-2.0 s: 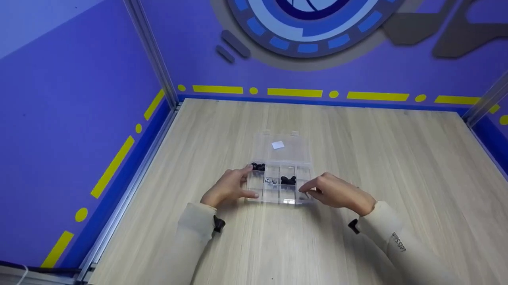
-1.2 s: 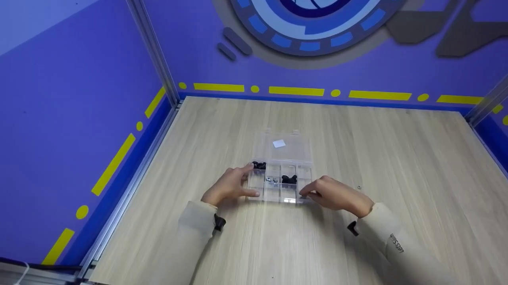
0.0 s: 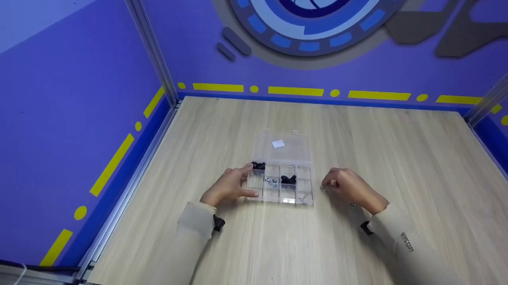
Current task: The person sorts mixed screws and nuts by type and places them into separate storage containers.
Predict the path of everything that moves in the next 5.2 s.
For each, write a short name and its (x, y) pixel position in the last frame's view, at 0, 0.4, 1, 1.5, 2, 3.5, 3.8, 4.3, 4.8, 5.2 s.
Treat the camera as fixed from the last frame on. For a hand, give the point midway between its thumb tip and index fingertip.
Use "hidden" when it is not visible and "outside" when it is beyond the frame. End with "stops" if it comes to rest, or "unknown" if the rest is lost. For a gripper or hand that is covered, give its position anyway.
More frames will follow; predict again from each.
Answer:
small silver screw: (324, 189) (325, 191) (325, 191) (322, 187) (319, 182) (306, 187) (304, 189) (304, 191) (304, 194) (303, 198)
right hand: (327, 189) (330, 192) (329, 193) (327, 189) (323, 186) (309, 189) (309, 191) (308, 194) (309, 195) (308, 200)

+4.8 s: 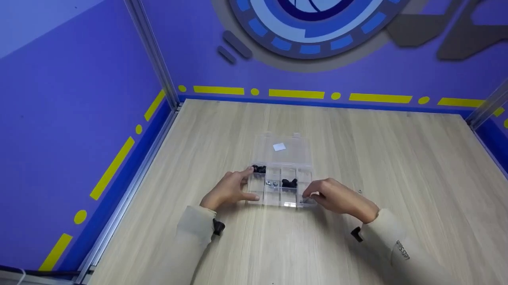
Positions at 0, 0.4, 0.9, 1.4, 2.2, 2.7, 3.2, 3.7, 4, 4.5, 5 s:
right hand: (310, 199) (309, 204) (307, 206) (306, 207) (309, 206) (332, 184) (354, 189) (361, 194) stops

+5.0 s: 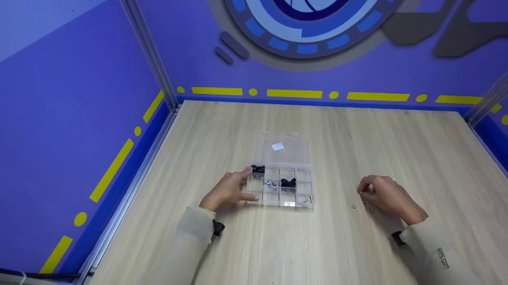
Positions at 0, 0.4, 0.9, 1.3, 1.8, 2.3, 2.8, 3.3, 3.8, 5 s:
small silver nut: (359, 191) (354, 188) (337, 179) (316, 170) (300, 167) (299, 172) stops
right hand: (362, 196) (356, 194) (341, 184) (320, 174) (308, 171) (306, 175) (308, 180) (307, 179) (309, 181) (354, 195)

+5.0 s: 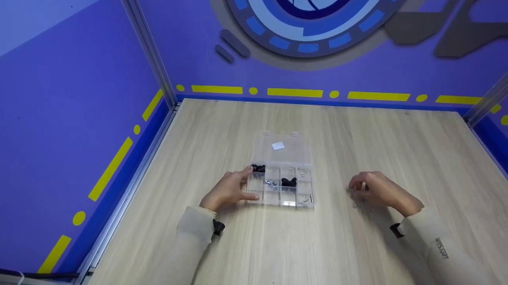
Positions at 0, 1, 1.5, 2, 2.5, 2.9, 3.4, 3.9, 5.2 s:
small silver nut: (363, 201) (362, 200) (361, 199) (359, 198) (347, 181) (328, 169) (310, 162) (300, 165) (300, 172)
right hand: (354, 195) (363, 204) (364, 202) (364, 200) (351, 185) (332, 173) (313, 167) (305, 168) (304, 177)

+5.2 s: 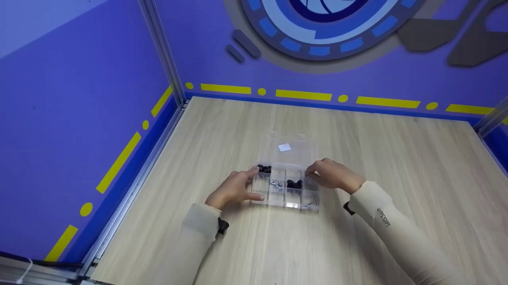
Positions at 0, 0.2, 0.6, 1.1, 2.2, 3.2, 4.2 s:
small silver nut: hidden hidden hidden hidden (360, 211) (370, 209) (347, 190)
right hand: (310, 179) (310, 179) (311, 179) (320, 178) (363, 215) (375, 213) (350, 195)

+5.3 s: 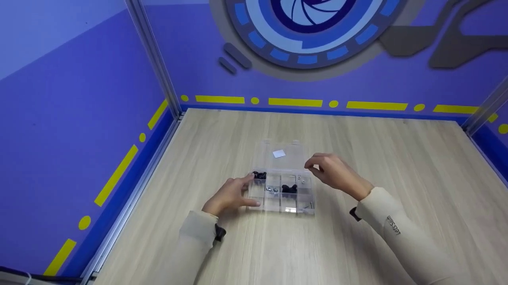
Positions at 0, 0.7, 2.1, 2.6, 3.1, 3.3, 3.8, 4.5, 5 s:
small silver nut: (306, 168) (303, 173) (304, 180) stops
right hand: (309, 172) (310, 176) (312, 185) (311, 185) (311, 181) (312, 179) (321, 180) (347, 193) (365, 217)

